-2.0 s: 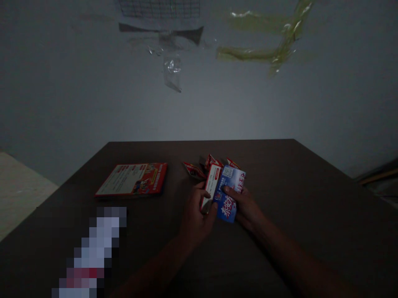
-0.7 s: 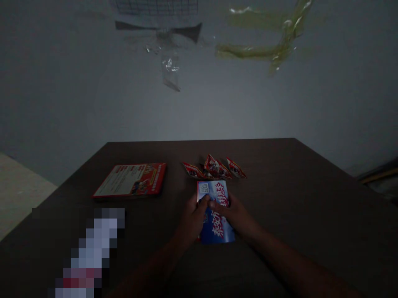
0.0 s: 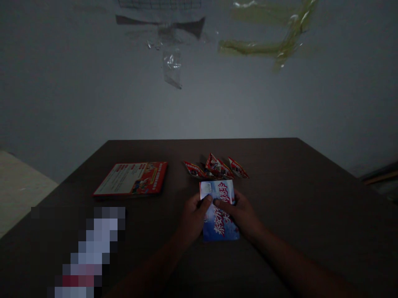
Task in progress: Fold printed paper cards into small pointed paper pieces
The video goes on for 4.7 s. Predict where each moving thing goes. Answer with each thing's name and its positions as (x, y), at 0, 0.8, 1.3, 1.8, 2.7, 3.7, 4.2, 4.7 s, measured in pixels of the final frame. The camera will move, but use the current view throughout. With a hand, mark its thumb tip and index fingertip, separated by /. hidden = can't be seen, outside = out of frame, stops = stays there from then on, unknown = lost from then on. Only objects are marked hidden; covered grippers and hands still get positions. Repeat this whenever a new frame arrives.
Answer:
left hand: (213, 196)/(215, 197) (212, 195)/(212, 200) (212, 195)/(212, 201) (211, 195)/(212, 201) (207, 193)/(206, 202) (206, 203)/(203, 206) stops
right hand: (216, 201)/(218, 195) (217, 199)/(219, 193) (217, 200)/(219, 193) (217, 200)/(219, 193) (221, 198)/(224, 189) (225, 208)/(227, 189) (231, 208)/(233, 195) (228, 207)/(230, 205)

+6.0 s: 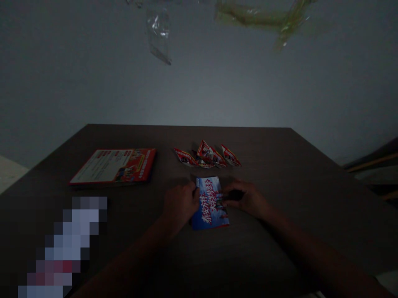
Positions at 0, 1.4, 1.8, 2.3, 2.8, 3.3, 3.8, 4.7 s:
left hand: (198, 190)/(193, 194) (199, 190)/(194, 195) (200, 190)/(197, 185) (216, 213)/(220, 208) (217, 215)/(221, 207) (218, 216)/(220, 207) (219, 216)/(221, 206) (224, 227)/(215, 188)
right hand: (223, 205)/(222, 194) (226, 218)/(222, 196) (226, 219)/(221, 196) (225, 216)/(221, 210) (224, 218)/(215, 202) (225, 225)/(215, 193) (226, 226)/(215, 186) (228, 236)/(215, 180)

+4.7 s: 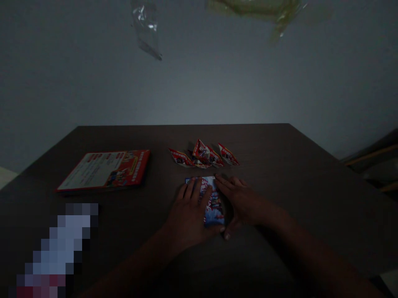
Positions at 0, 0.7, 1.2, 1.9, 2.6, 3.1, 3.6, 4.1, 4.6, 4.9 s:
blue and pink printed paper card: (208, 199) (205, 192) (203, 190) (212, 193) (207, 190) (214, 185) (210, 187) (210, 185) (208, 181) (207, 201)
left hand: (223, 229)/(213, 188) (217, 212)/(217, 201) (199, 215)/(216, 205) (206, 194)/(208, 191) (204, 190)/(205, 186) (196, 188)/(192, 164) (209, 209)/(219, 193) (208, 205)/(217, 196) (194, 192)/(205, 193) (201, 196)/(197, 205)
right hand: (227, 238)/(213, 180) (219, 218)/(209, 188) (220, 210)/(209, 200) (226, 187)/(228, 197) (230, 186)/(226, 173) (232, 194)/(226, 187) (227, 204)/(220, 195) (223, 206)/(217, 196) (223, 204)/(215, 195) (228, 200)/(213, 195)

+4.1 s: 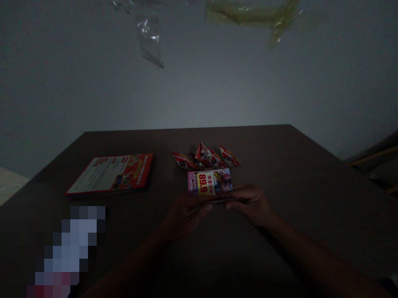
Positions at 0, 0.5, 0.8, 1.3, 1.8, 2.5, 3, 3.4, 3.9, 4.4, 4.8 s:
blue and pink printed paper card: (212, 188) (210, 184) (210, 203) (214, 206) (212, 212) stops
left hand: (211, 208)/(219, 199) (196, 195)/(207, 195) (203, 198)/(199, 207) (212, 209)/(215, 204) (214, 212)/(218, 203) (211, 210)/(216, 202) stops
right hand: (225, 208)/(219, 198) (225, 207)/(218, 197) (231, 203)/(215, 197) (228, 197)/(221, 194) (219, 208)/(216, 201) (221, 218)/(213, 195) (229, 233)/(213, 187) (223, 209)/(218, 198) (222, 209)/(217, 198) (229, 227)/(216, 182) (232, 239)/(213, 179)

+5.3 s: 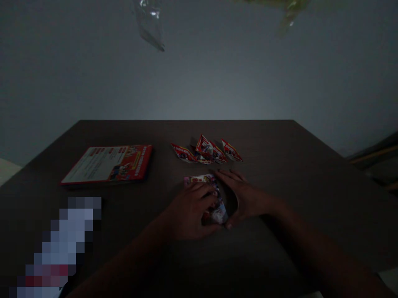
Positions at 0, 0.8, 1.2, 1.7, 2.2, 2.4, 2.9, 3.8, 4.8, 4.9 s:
blue and pink printed paper card: (210, 199) (205, 189) (208, 197) (209, 200) (209, 205) (209, 206) (210, 200) stops
left hand: (220, 228)/(221, 205) (209, 195)/(208, 204) (208, 188)/(212, 194) (207, 188)/(207, 194) (209, 192)/(210, 180) (209, 192)/(213, 193) (205, 190)/(212, 190) (203, 186)/(209, 188) stops
right hand: (230, 228)/(215, 172) (226, 203)/(218, 187) (224, 186)/(224, 192) (227, 193)/(225, 194) (226, 198)/(228, 201) (226, 200)/(225, 197) (221, 193)/(220, 188) (224, 193)/(225, 189) stops

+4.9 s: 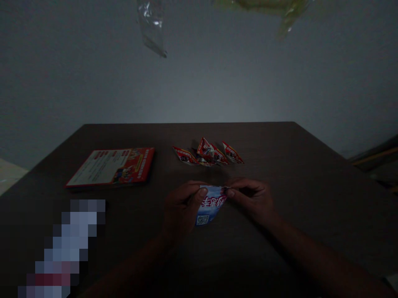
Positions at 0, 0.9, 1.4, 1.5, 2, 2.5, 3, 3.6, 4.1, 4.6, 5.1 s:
blue and pink printed paper card: (210, 204) (209, 207) (211, 207) (211, 209) (216, 212) (215, 213) (215, 213) (215, 213) (215, 213) (215, 210) (220, 201)
left hand: (205, 190)/(209, 192) (204, 191)/(210, 194) (208, 196)/(213, 196) (210, 198)/(217, 198) (216, 206)/(220, 202) (216, 204)/(219, 201) (217, 204)/(220, 200) (216, 204)/(220, 200) (216, 203)/(220, 200) (216, 202)/(219, 199) (215, 198)/(215, 195)
right hand: (228, 194)/(227, 190) (228, 194)/(228, 192) (222, 197)/(221, 195) (222, 199)/(221, 196) (223, 205)/(220, 205) (223, 204)/(221, 203) (224, 203)/(222, 203) (223, 204)/(220, 202) (224, 203)/(221, 202) (224, 202)/(222, 202) (230, 187)/(231, 187)

